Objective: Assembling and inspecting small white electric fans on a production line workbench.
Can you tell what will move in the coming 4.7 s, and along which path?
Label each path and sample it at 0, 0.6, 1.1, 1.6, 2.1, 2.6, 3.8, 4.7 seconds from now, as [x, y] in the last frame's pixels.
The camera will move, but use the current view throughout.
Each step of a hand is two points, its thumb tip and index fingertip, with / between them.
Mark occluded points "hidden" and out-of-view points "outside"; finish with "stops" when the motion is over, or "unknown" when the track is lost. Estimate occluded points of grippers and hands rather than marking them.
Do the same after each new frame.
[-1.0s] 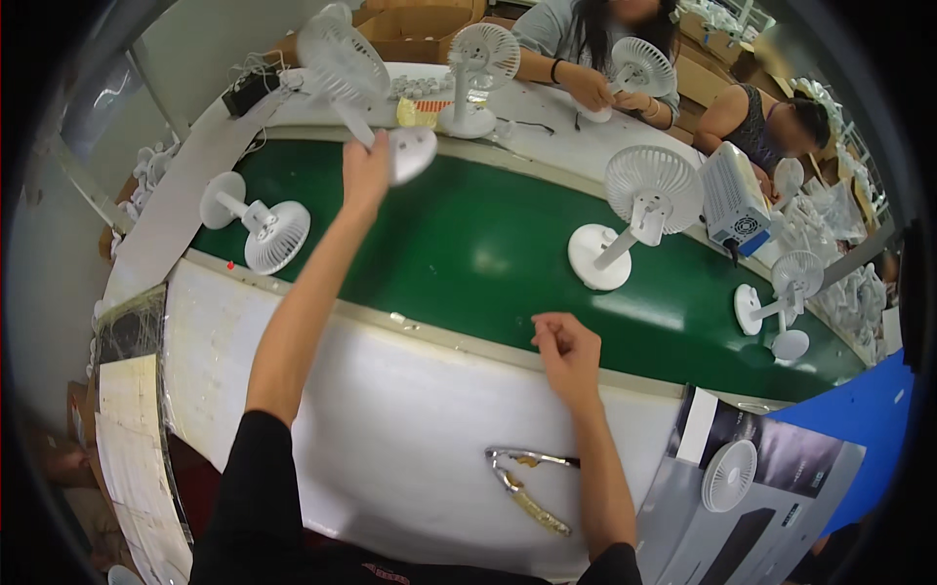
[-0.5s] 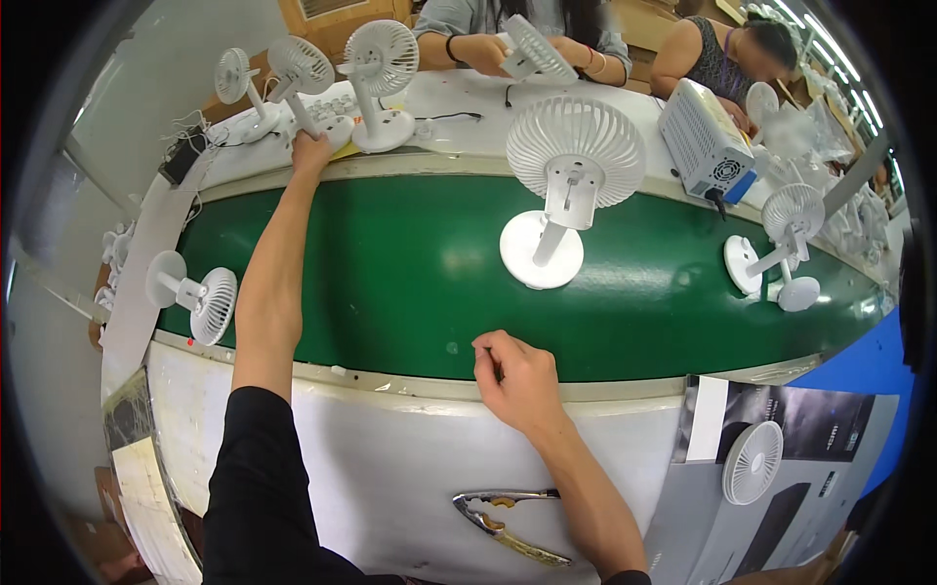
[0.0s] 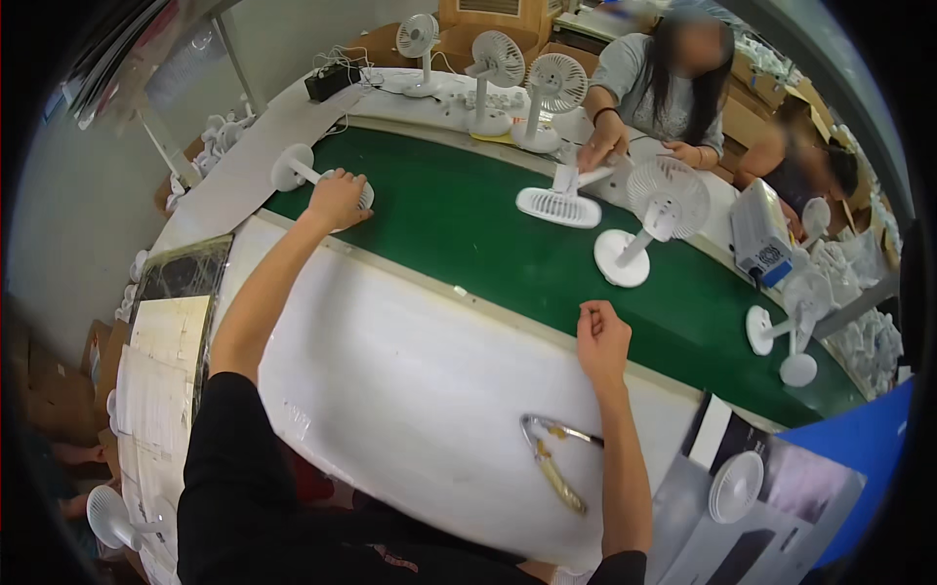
white desk fan: [329, 184] [301, 168] [375, 397] [424, 443] [399, 462] [369, 453] outside outside
metal pliers with yellow handle: [550, 450] [550, 441] [654, 416] [655, 429] stops
round white fan grille: [736, 486] [736, 486] [736, 486] [735, 483] [548, 454] [535, 455] [464, 543] [531, 558]
left hand: [364, 217]/[361, 180] [277, 120]/[291, 120] [336, 262]/[357, 270] [344, 323]/[361, 321] [332, 331]/[311, 278] [378, 361]/[338, 290] outside/[441, 468] outside/[499, 475]
right hand: [582, 315]/[581, 311] [542, 461]/[577, 430] [636, 430]/[662, 418] [721, 503]/[733, 500] [583, 473]/[599, 454] [497, 475]/[547, 430] [417, 580]/[500, 472] outside/[534, 482]

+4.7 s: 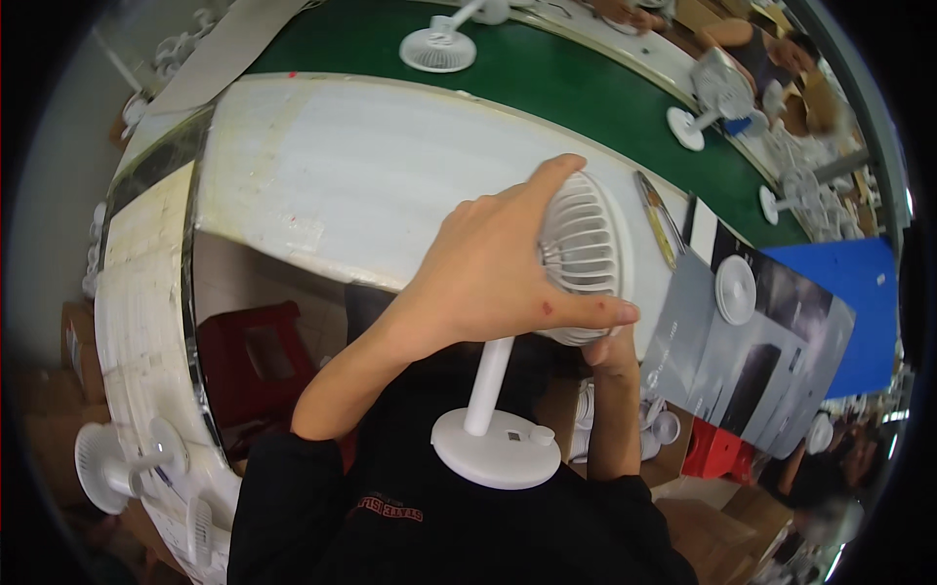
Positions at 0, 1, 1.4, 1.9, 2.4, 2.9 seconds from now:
white desk fan: [549, 292] [582, 385] [584, 392] [590, 392] [569, 385] [575, 395]
round white fan grille: [615, 256] [620, 381] [617, 391] [607, 392] [585, 394] [582, 404]
left hand: [618, 321]/[562, 170] [595, 411]/[634, 290] [587, 433]/[628, 309] [591, 393]/[625, 318] [565, 414]/[619, 351] [572, 426]/[606, 359]
right hand: [580, 354]/[580, 214] [537, 438]/[629, 325] [526, 437]/[632, 341] [531, 420]/[636, 366] [640, 349]/[596, 358] [639, 373]/[597, 361]

